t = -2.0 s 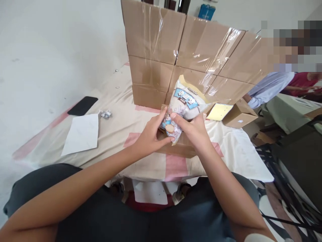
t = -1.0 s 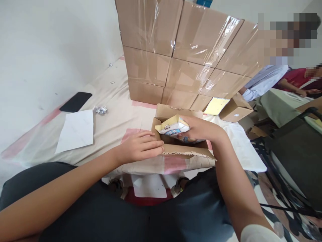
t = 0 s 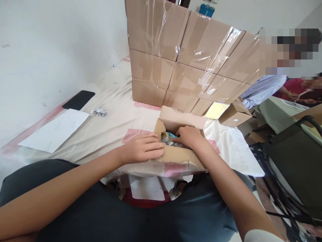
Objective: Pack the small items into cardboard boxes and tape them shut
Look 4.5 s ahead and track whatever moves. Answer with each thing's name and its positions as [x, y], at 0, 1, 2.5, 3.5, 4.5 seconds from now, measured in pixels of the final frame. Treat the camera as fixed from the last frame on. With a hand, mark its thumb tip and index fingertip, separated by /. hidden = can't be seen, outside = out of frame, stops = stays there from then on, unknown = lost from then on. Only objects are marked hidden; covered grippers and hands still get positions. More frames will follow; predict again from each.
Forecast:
snack bag: [170, 139] [173, 148] hidden hidden hidden
small cardboard box with torn flaps: [180, 141] [173, 145] [169, 138] stops
left hand: [159, 152]/[161, 153] [159, 160]/[161, 161] [151, 145]/[160, 136] [152, 146]/[164, 135] [151, 147]/[163, 135]
right hand: [171, 139]/[178, 138] [156, 143]/[162, 147] [188, 128]/[184, 136] [198, 128]/[199, 133] [198, 127]/[199, 131]

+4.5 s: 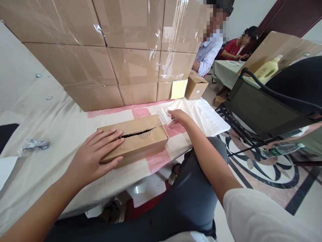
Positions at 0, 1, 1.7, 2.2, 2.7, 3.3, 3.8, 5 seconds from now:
strip of clear tape: hidden hidden hidden hidden hidden [172, 122] [172, 122] [164, 117]
right hand: [166, 111]/[170, 114] [169, 114]/[171, 114] [170, 115]/[173, 116] [173, 118]/[175, 117] [173, 113]/[176, 114] [173, 117]/[175, 119] [173, 118]/[177, 122] [170, 111]/[175, 125]

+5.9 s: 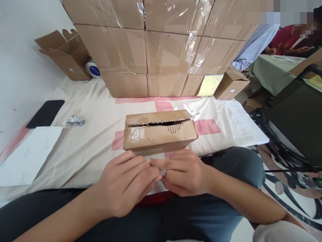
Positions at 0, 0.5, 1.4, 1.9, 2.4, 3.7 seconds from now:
small cardboard box with torn flaps: [159, 132] [159, 132] [158, 134] [154, 136] stops
strip of clear tape: [162, 171] [136, 161] [135, 134] [135, 136] [132, 135] [132, 135]
left hand: [153, 172]/[153, 177] [125, 152]/[119, 168] [132, 131]/[126, 138] [134, 140]/[127, 139] [138, 140]/[126, 128] [135, 126]/[134, 122]
right hand: [161, 175]/[173, 181] [172, 153]/[168, 144] [163, 148]/[159, 130] [161, 148]/[155, 131] [161, 148]/[155, 132] [220, 93]/[216, 93]

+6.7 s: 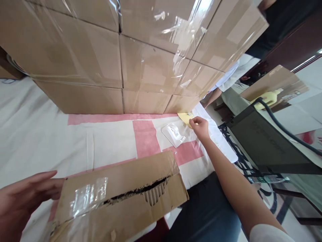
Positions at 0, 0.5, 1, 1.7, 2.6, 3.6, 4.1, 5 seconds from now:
small cardboard box with torn flaps: [121, 200] [121, 200] [121, 200] [128, 197] [139, 201] [140, 199] stops
small piece of clear tape: hidden [190, 131] [184, 153] [167, 161] [169, 166] [171, 166] [172, 172] [172, 171]
right hand: [190, 121]/[191, 124] [192, 123]/[196, 123] [189, 152]/[185, 156] [170, 161]/[165, 163] [171, 168]/[166, 170] [174, 169]/[168, 171] [173, 175]/[170, 174] [172, 172]/[170, 173]

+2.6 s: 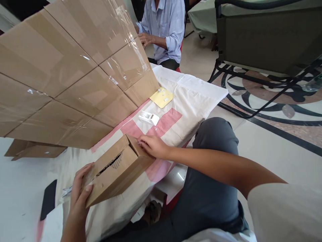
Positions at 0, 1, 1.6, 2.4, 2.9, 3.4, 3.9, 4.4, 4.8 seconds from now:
left hand: [93, 183]/[92, 168] [91, 182]/[93, 167] [90, 182]/[93, 168] [87, 183]/[93, 168] [86, 183]/[93, 168] stops

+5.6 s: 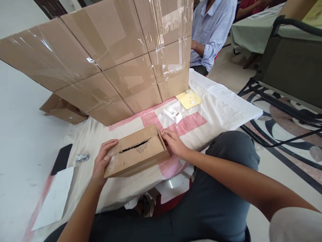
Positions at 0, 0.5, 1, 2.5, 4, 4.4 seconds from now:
small cardboard box with torn flaps: [137, 151] [135, 152] [136, 153] [140, 157] [229, 80] [201, 73]
left hand: [110, 154]/[117, 144] [109, 155]/[117, 144] [112, 155]/[118, 145] [115, 157]/[123, 147] [142, 163]/[143, 152] [136, 163]/[139, 153]
right hand: [160, 133]/[166, 140] [160, 132]/[165, 139] [162, 126]/[164, 131] [159, 121]/[158, 131] [231, 89]/[253, 76] [195, 73]/[219, 53]

